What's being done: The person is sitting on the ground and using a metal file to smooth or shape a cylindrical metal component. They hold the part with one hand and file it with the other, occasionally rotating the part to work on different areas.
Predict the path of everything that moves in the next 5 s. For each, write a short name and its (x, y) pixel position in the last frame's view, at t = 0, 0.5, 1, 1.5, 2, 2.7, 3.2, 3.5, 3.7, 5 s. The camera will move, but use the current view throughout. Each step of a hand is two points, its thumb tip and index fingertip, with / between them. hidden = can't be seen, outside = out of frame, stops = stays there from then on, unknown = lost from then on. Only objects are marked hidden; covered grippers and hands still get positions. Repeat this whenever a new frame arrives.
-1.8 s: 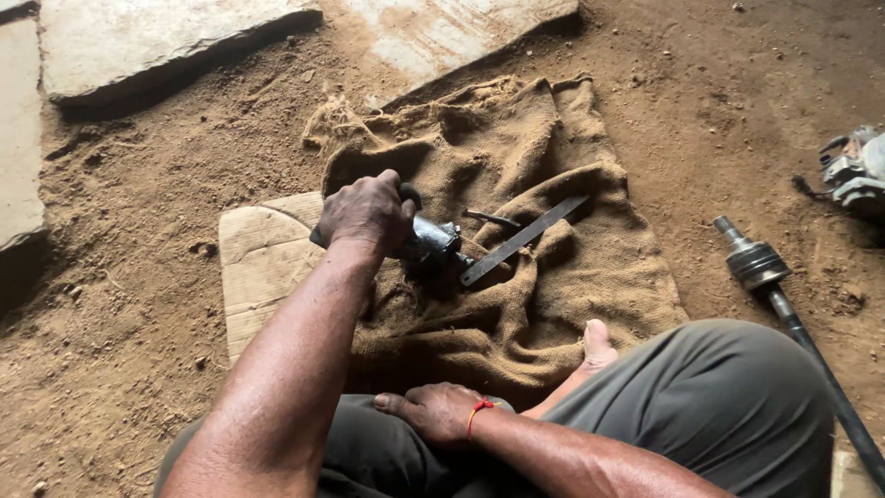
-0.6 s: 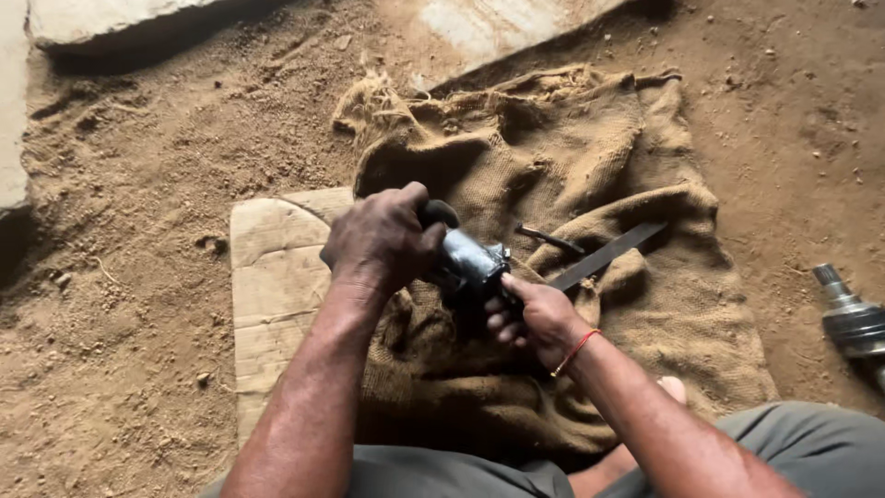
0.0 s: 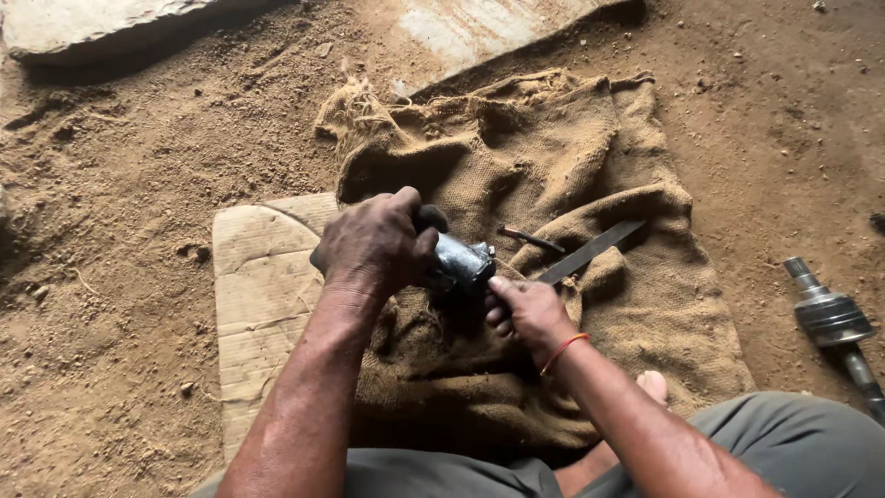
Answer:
metal steering gearbox with lever arm: (445, 261) (445, 262) (448, 263) (449, 262) (452, 258) (442, 258) (443, 260) (457, 260) (465, 262) (462, 251)
dark cloth rag: (430, 219) (431, 221) (434, 223) (432, 222) (435, 218) (343, 304) (332, 351) stops
left hand: (439, 233)/(414, 221) (440, 238)/(415, 224) (442, 240)/(416, 224) (438, 237)/(415, 222) (437, 232)/(415, 222) (366, 322)/(345, 316) (470, 280)/(426, 270) (454, 380)/(398, 360) (452, 394)/(396, 368) (491, 265)/(429, 236)
right hand: (493, 279)/(492, 301) (496, 283)/(502, 298) (497, 287)/(506, 291) (496, 269)/(497, 294) (488, 276)/(514, 260) (476, 288)/(502, 245) (477, 292)/(505, 251) (488, 290)/(518, 249) (494, 292)/(520, 256) (487, 289)/(519, 263)

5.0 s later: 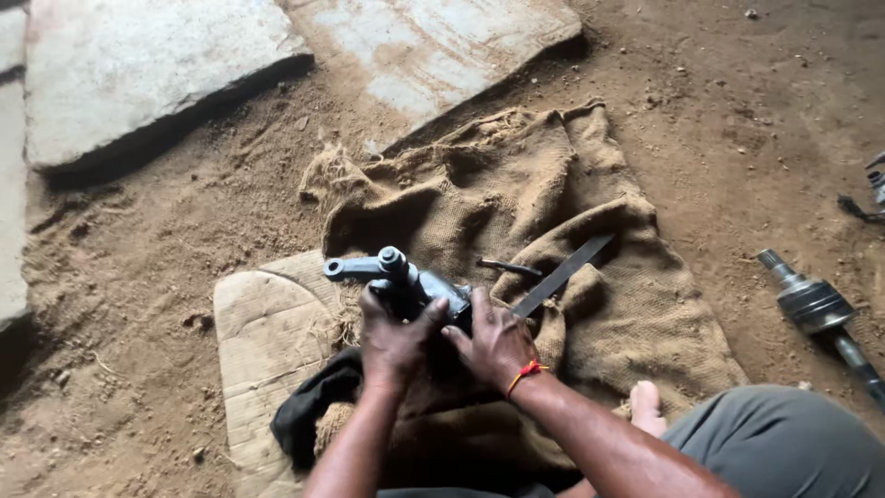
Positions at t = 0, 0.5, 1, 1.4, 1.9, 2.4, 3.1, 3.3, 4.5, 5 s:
metal steering gearbox with lever arm: (419, 293) (422, 288) (419, 289) (416, 291) (416, 288) (413, 287) (407, 290) (405, 288) (387, 284) (385, 286)
left hand: (444, 303)/(387, 283) (427, 282)/(396, 277) (438, 295)/(380, 284) (437, 304)/(374, 291) (426, 304)/(371, 293) (422, 302)/(370, 292) (424, 292)/(367, 289) (422, 294)/(367, 290) (413, 298)/(350, 283) (409, 295)/(347, 284)
right hand: (449, 326)/(476, 297) (470, 318)/(479, 333) (464, 318)/(483, 324) (461, 312)/(477, 317) (467, 305)/(472, 331) (464, 308)/(465, 333) (452, 315)/(476, 321) (458, 308)/(473, 332) (447, 316)/(461, 313) (441, 305)/(463, 331)

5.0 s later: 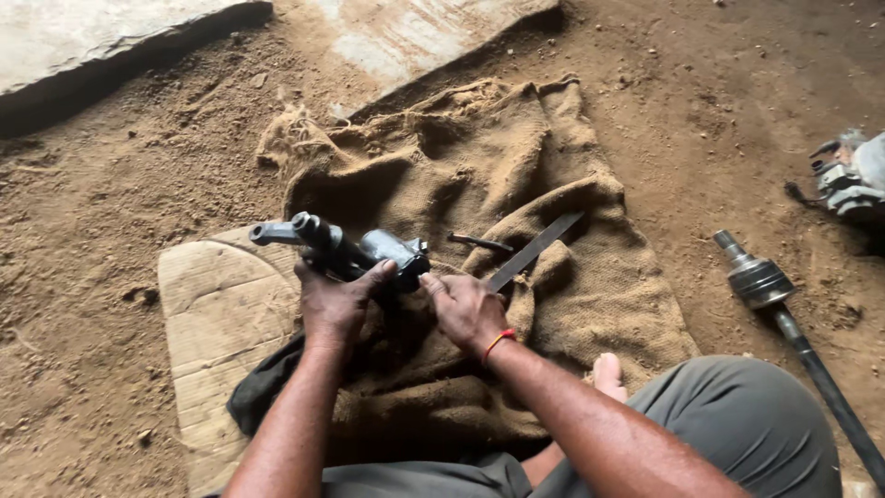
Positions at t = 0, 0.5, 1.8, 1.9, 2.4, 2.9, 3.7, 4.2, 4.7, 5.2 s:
metal steering gearbox with lever arm: (364, 257) (353, 253) (358, 249) (354, 246) (355, 241) (356, 237) (354, 241) (344, 243) stops
left hand: (390, 267)/(322, 255) (369, 257)/(336, 256) (383, 250)/(314, 246) (382, 251)/(309, 247) (381, 245)/(303, 245) (383, 242)/(282, 245) (380, 247)/(297, 248) (365, 243)/(272, 250) (364, 244)/(277, 255) (372, 252)/(299, 258)
right hand: (422, 277)/(444, 304) (412, 253)/(433, 275) (418, 270)/(435, 259) (412, 269)/(436, 265) (417, 262)/(435, 266) (419, 246)/(435, 265) (420, 259)/(438, 267) (410, 250)/(419, 279) (407, 252)/(413, 283) (405, 263)/(423, 257)

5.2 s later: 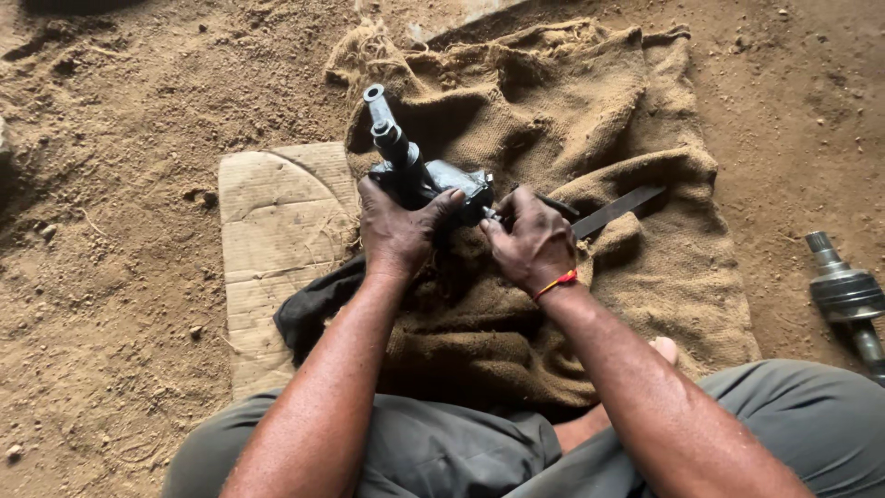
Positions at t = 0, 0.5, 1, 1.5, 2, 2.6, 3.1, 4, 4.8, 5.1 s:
flat metal file blade: (588, 225) (588, 225) (588, 225) (588, 225) (588, 225) (588, 225) (594, 226) hidden (572, 87) (580, 120)
left hand: (457, 199)/(379, 191) (463, 195)/(378, 184) (458, 194)/(372, 184) (451, 189)/(402, 184) (458, 195)/(390, 186) (457, 195)/(391, 192) (422, 201)/(404, 196) (426, 203)/(401, 198) (424, 205)/(383, 191) (425, 206)/(389, 190)
right hand: (486, 216)/(506, 213) (492, 201)/(502, 230) (483, 209)/(507, 222) (490, 212)/(506, 234) (486, 217)/(510, 221) (488, 206)/(483, 233) (506, 260)/(511, 238) (483, 184)/(468, 181) (495, 198)/(458, 191) (490, 191)/(461, 183)

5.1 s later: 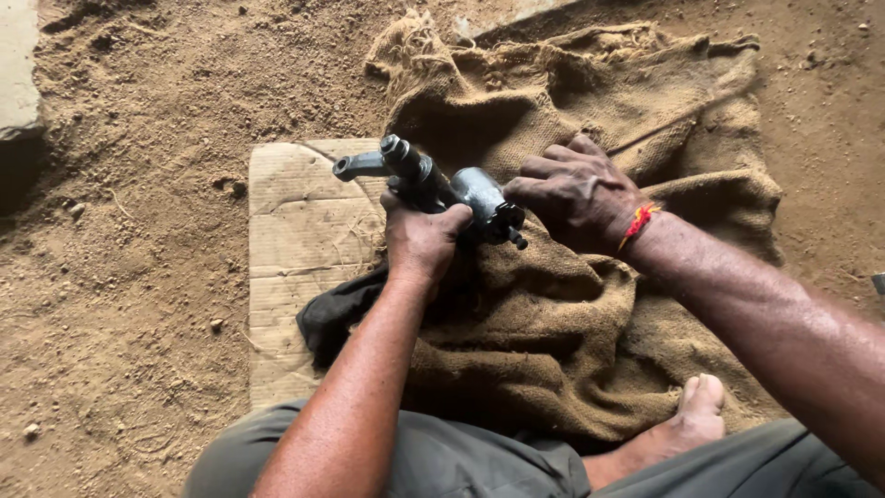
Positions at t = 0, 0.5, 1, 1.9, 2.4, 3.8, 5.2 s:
metal steering gearbox with lever arm: (454, 196) (450, 203) (449, 201) (441, 207) (426, 212) (436, 205) (435, 202)
flat metal file blade: (643, 136) (709, 200) (645, 159) (639, 183) (649, 257) (573, 307) (664, 257)
left hand: (467, 214)/(428, 195) (457, 206)/(447, 222) (453, 205)/(452, 215) (433, 211)/(436, 220) (423, 200)/(430, 212) (432, 205)/(439, 214) (422, 204)/(430, 217)
right hand: (537, 203)/(507, 194) (592, 221)/(585, 208) (523, 196)/(518, 190) (513, 196)/(507, 193) (527, 239)/(525, 231) (479, 291)/(480, 278) (550, 255)/(548, 246)

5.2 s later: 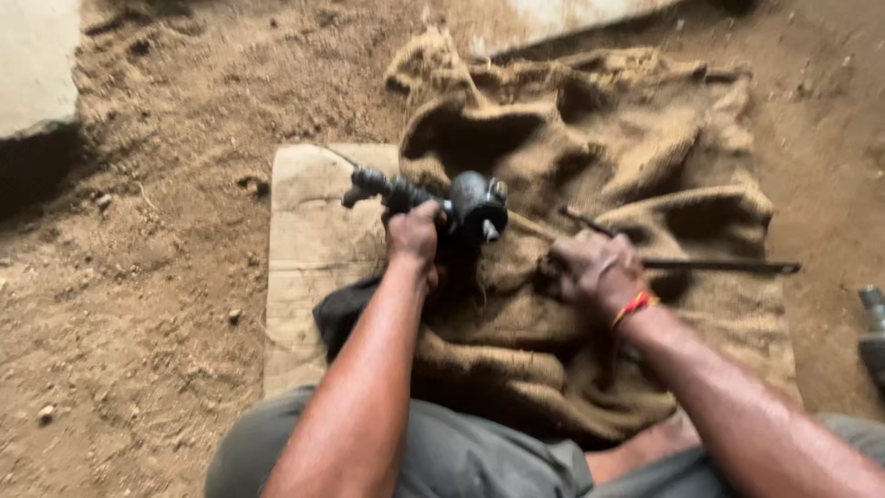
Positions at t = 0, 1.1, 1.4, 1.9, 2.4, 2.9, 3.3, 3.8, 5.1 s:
metal steering gearbox with lever arm: (445, 209) (457, 207) (459, 210) (447, 207) (456, 216) (458, 212) (452, 199) (466, 212) (453, 218)
flat metal file blade: (671, 264) (637, 278) (637, 278) (637, 278) (637, 278) (637, 278) hidden hidden hidden
dark cloth rag: (342, 313) (346, 342) (494, 281) (500, 187) (526, 259) (478, 150) (478, 192) (477, 177) (550, 201)
left hand: (433, 210)/(439, 223) (451, 210)/(446, 225) (452, 212)/(448, 226) (452, 213)/(449, 227) (453, 210)/(455, 221) (451, 211)/(449, 227) (464, 213)/(456, 227) (467, 222)/(451, 200) (437, 226)/(443, 230)
right hand: (555, 264)/(553, 255) (402, 352)/(400, 306) (547, 267)/(548, 257) (468, 236)/(464, 222) (522, 272)/(532, 272) (504, 175)/(511, 177) (487, 229)/(486, 213) (498, 180)/(501, 172) (551, 174)/(553, 174)

